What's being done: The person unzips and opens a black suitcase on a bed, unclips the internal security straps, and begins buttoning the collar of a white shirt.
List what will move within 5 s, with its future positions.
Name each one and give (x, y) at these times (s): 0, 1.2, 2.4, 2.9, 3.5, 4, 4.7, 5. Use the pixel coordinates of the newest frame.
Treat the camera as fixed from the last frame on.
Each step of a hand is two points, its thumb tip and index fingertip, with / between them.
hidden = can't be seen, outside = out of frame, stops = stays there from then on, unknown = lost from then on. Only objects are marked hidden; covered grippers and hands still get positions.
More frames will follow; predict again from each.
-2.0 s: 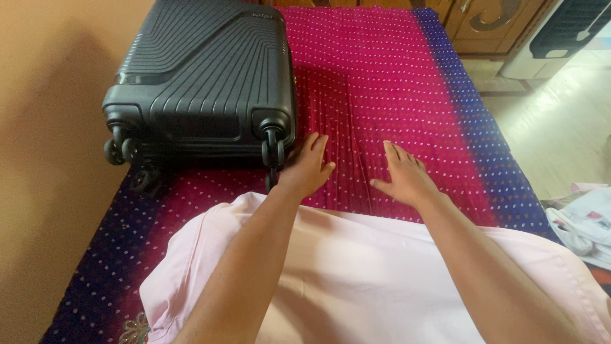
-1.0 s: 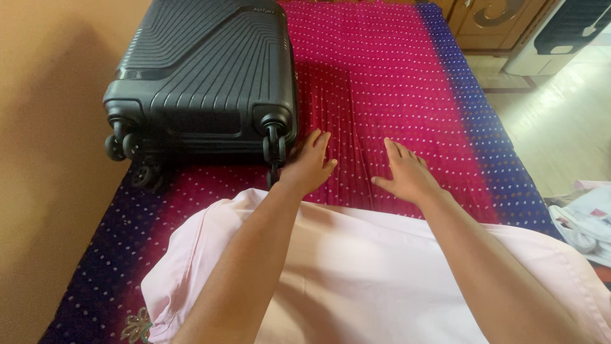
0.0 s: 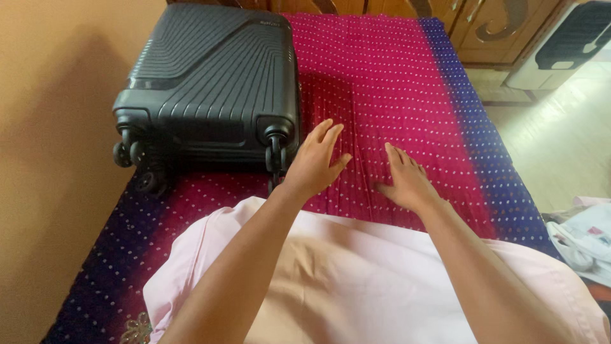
black hard-shell suitcase: (212, 84) (229, 103) (264, 82) (324, 89) (351, 104) (350, 100) (349, 100) (345, 96)
left hand: (348, 157)/(338, 124) (179, 81)/(149, 64) (199, 51)/(197, 51) (275, 40)/(270, 34) (310, 49)/(301, 64) (316, 61)/(302, 37) (372, 146)/(345, 94) (354, 153)/(349, 97)
right hand: (375, 187)/(391, 142) (302, 100)/(319, 86) (324, 88)/(322, 93) (370, 106)/(385, 101) (369, 122)/(403, 138) (370, 101)/(402, 76) (402, 70)/(428, 45) (402, 72)/(427, 44)

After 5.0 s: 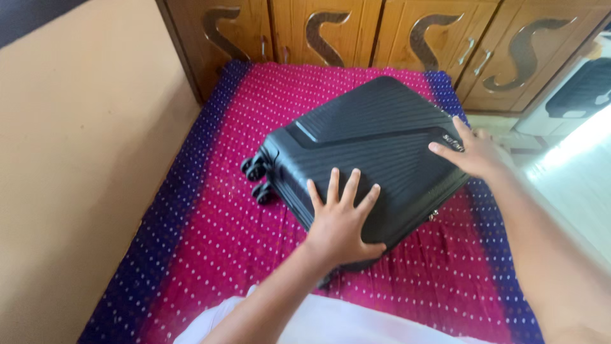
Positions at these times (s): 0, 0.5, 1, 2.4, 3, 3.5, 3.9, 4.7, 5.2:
left hand: (379, 252)/(376, 187) (328, 247)/(349, 186) (287, 241)/(324, 187) (364, 261)/(361, 256) (372, 277)/(364, 279) (362, 280)/(353, 286) (333, 268)/(327, 268) (261, 246)/(252, 248) (248, 230)/(232, 238)
right hand: (431, 149)/(458, 118) (434, 173)/(463, 148) (427, 204)/(464, 182) (373, 264)/(374, 258) (382, 277)/(386, 279) (393, 285)/(398, 288) (417, 282)/(422, 290) (464, 278)/(469, 282) (470, 268)/(474, 269)

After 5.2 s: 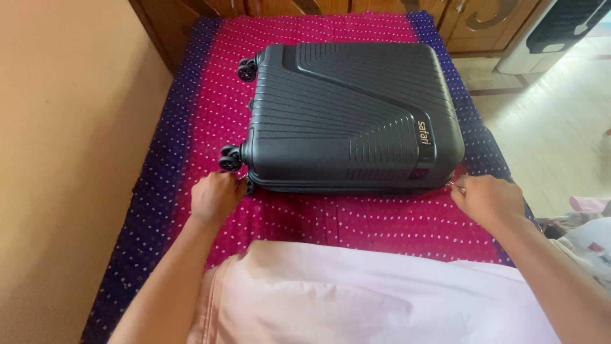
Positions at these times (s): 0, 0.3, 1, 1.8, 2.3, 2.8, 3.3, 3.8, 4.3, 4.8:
black hard-shell suitcase: (353, 115) (353, 115) (354, 114) (358, 119) (357, 122) (356, 133) (354, 125) (353, 120) (358, 118) (352, 123)
left hand: (244, 180)/(230, 190) (242, 167)/(234, 167) (243, 119)/(239, 120) (243, 71)/(246, 69) (243, 51)/(249, 54) (265, 54)/(252, 62) (258, 41)/(245, 44) (265, 34)/(253, 30) (300, 34)/(298, 27) (325, 31)/(309, 35)
right hand: (456, 188)/(460, 190) (461, 172)/(464, 175) (458, 121)/(452, 116) (447, 74)/(441, 71) (447, 77)/(441, 78) (435, 66)/(434, 72) (411, 33)/(420, 26) (387, 34)/(392, 24) (375, 32)/(380, 31) (352, 30)/(362, 40)

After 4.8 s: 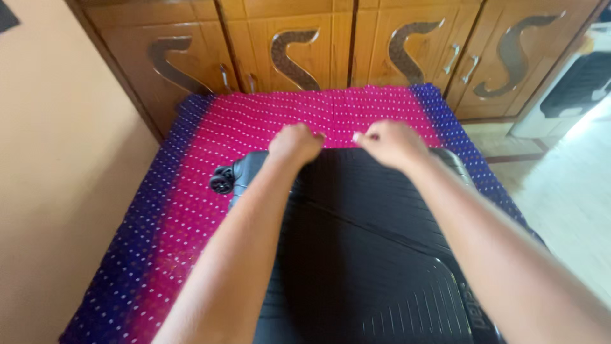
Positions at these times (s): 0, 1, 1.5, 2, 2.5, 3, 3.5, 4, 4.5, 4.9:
black hard-shell suitcase: (363, 248) (363, 248) (363, 248) (363, 248) (363, 248) (362, 249) (358, 248) (365, 270) (367, 302) (359, 282)
left hand: (324, 133)/(306, 134) (339, 250)/(312, 213) (312, 298)/(287, 253) (254, 336)/(220, 289) (243, 334)/(212, 300) (207, 320)/(194, 305) (197, 310)/(198, 309) (182, 327)/(195, 331) outside/(126, 339) (156, 337)/(67, 246)
right hand: (357, 135)/(370, 142) (381, 263)/(395, 217) (408, 308)/(424, 255) outside/(478, 288) outside/(513, 314) (523, 331)/(505, 306) (518, 333)/(502, 316) outside/(521, 336) outside/(590, 330) (609, 278)/outside

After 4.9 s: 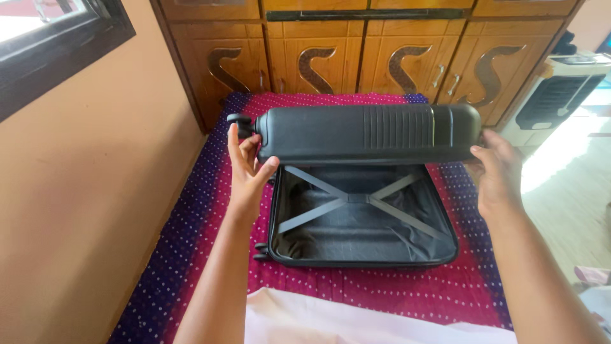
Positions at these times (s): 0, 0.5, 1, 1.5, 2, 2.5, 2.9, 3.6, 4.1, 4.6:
black hard-shell suitcase: (363, 182) (362, 165) (359, 167) (361, 160) (351, 153) (353, 159) (351, 161) (351, 162) (351, 161) (352, 171)
left hand: (275, 161)/(233, 126) (279, 138)/(268, 115) (281, 135)/(279, 131) (287, 124)/(280, 125) (282, 127)/(281, 124) (284, 127)/(283, 124) (284, 129)/(282, 130) (283, 133)/(281, 134) (300, 142)/(285, 133) (304, 168)/(289, 153)
right hand: (477, 149)/(483, 130) (442, 124)/(462, 105) (428, 141)/(437, 141) (427, 130)/(435, 139) (412, 135)/(416, 138) (413, 139)/(419, 137) (412, 140)/(416, 139) (399, 137)/(419, 132) (393, 151)/(413, 139) (390, 187)/(404, 170)

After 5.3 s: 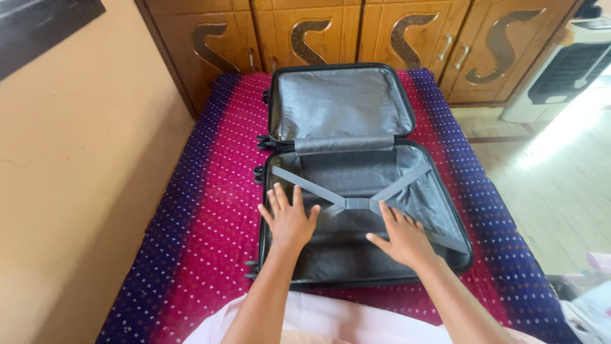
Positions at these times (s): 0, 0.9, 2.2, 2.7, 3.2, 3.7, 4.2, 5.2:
grey elastic strap with buckle half: (328, 201) (313, 192) (318, 204) (320, 193) (323, 200) (324, 200) (316, 199) (234, 199)
grey elastic strap with buckle half: (384, 203) (376, 211) (386, 214) (386, 204) (390, 201) (392, 198) (402, 195) (488, 219)
left hand: (317, 209)/(293, 187) (305, 199)/(311, 177) (344, 212)/(341, 198) (336, 198)/(339, 186) (352, 210)/(345, 199) (358, 207)/(349, 196) (348, 206)/(338, 188) (226, 189)/(228, 190)
right hand: (371, 236)/(385, 200) (359, 230)/(366, 207) (359, 216)/(365, 210) (361, 205)/(365, 200) (369, 207)/(371, 196) (372, 202)/(375, 191) (386, 189)/(392, 185) (518, 210)/(497, 210)

